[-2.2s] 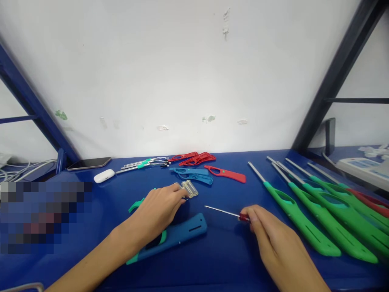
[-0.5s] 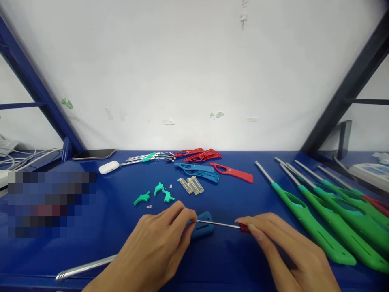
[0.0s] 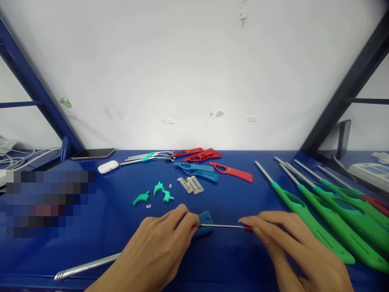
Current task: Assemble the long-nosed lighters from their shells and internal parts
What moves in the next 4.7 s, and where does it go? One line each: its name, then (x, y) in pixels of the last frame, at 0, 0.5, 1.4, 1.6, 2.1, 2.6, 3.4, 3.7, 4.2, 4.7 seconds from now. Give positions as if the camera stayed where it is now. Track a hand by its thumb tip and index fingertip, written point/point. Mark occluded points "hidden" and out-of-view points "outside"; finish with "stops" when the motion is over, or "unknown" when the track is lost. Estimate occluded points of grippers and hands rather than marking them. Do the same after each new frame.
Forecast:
red-handled screwdriver: (246, 227) (245, 220) (222, 197) (221, 197) (216, 200) (203, 204) (209, 209) (211, 208) (212, 202) (212, 206)
left hand: (183, 226)/(195, 231) (197, 220)/(202, 225) (203, 214)/(209, 218) (203, 213)/(210, 218) (199, 229)/(206, 219) (191, 233)/(202, 217) (197, 240)/(206, 233) (197, 241)/(207, 231) (197, 241)/(206, 232) (197, 242)/(203, 226)
right hand: (257, 231)/(242, 220) (253, 221)/(253, 209) (225, 196)/(214, 174) (224, 195)/(213, 173) (219, 193)/(203, 172) (203, 195)/(186, 181) (213, 198)/(194, 186) (212, 194)/(195, 183) (210, 198)/(200, 185) (208, 196)/(199, 193)

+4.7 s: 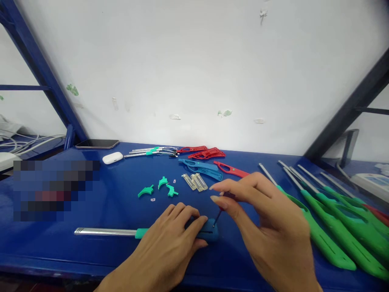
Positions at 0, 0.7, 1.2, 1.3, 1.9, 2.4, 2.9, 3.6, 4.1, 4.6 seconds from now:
red-handled screwdriver: (223, 203) (227, 204) (230, 207) (226, 211) (224, 215) (229, 211) (226, 210) (228, 217) (230, 213) (229, 216)
right hand: (219, 193)/(210, 189) (231, 193)/(212, 180) (228, 204)/(220, 190) (229, 205)/(214, 189) (231, 205)/(216, 194) (235, 198)/(222, 187) (236, 206)/(218, 188) (237, 209)/(218, 202) (235, 207)/(224, 192) (237, 206)/(223, 195)

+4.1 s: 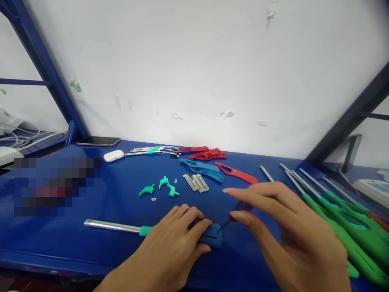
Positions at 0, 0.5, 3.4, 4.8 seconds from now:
red-handled screwdriver: hidden hidden (231, 201) (205, 202)
blue long-nosed lighter: (160, 233) (160, 232) (274, 206) (274, 206)
red lighter shell half: (237, 173) (237, 173) (237, 173) (221, 186)
right hand: (239, 209)/(228, 194) (241, 209)/(228, 197) (228, 210)/(230, 207) (227, 195)/(229, 196)

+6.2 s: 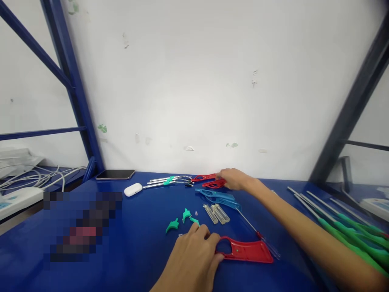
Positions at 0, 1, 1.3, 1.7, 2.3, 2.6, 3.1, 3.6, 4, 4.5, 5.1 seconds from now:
red-handled screwdriver: (258, 234) (258, 234) (258, 234) (244, 221) (251, 228) (254, 231) (258, 235) stops
red lighter shell half: (241, 251) (231, 248) stops
red lighter shell half: (219, 182) (227, 237) (235, 283) (227, 277) stops
metal nozzle tube with green collar and wires: hidden hidden hidden hidden (167, 183) (164, 184) (168, 180) (195, 229) (197, 237) (188, 268) (187, 269)
left hand: (216, 254)/(221, 245) (174, 209)/(179, 215) (174, 213)/(179, 211) (173, 217)/(175, 215) (169, 214)/(169, 214) (168, 212)/(168, 212) (162, 197)/(166, 193) (199, 229)/(213, 224) (203, 243)/(211, 231) (186, 278)/(201, 274) (190, 273)/(191, 282)

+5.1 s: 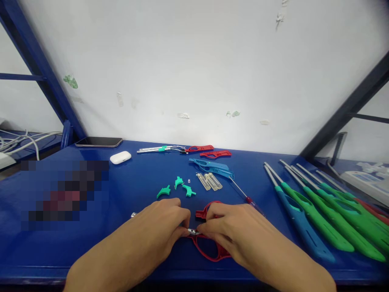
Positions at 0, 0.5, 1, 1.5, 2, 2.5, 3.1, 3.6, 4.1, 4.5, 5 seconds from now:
green plastic trigger: (164, 191) (164, 191) (164, 191) (164, 191) (164, 191) (164, 191) (164, 191) (168, 190) (190, 215) (214, 242) (219, 243)
right hand: (213, 234)/(205, 248) (212, 238)/(198, 245) (217, 237)/(195, 240) (225, 237)/(210, 237) (238, 243)/(226, 246) (241, 251)/(226, 249) (238, 251)/(229, 252) (242, 252)/(230, 250) (239, 249)/(230, 248) (239, 247)/(235, 249) (237, 247)/(233, 248)

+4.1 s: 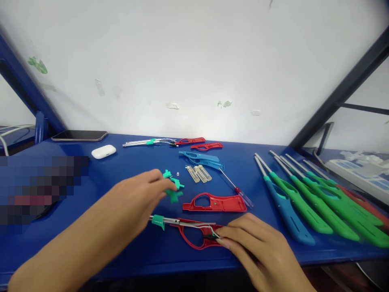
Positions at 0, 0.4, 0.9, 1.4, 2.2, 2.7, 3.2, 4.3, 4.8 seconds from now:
red lighter shell half: (209, 237) (209, 237) (209, 237) (209, 237) (209, 237) (209, 237) (218, 239) (212, 237) (212, 236)
green plastic trigger: (176, 209) (200, 234) (204, 236) (207, 239) (209, 239) (207, 238) (206, 236) (203, 227) (202, 228)
right hand: (224, 240)/(216, 239) (224, 238)/(220, 240) (222, 238)/(218, 239) (223, 239)/(219, 241) (223, 234)/(223, 243) (223, 234)/(219, 239) (215, 246)/(216, 223) (207, 230)/(204, 226) (204, 237)/(198, 224)

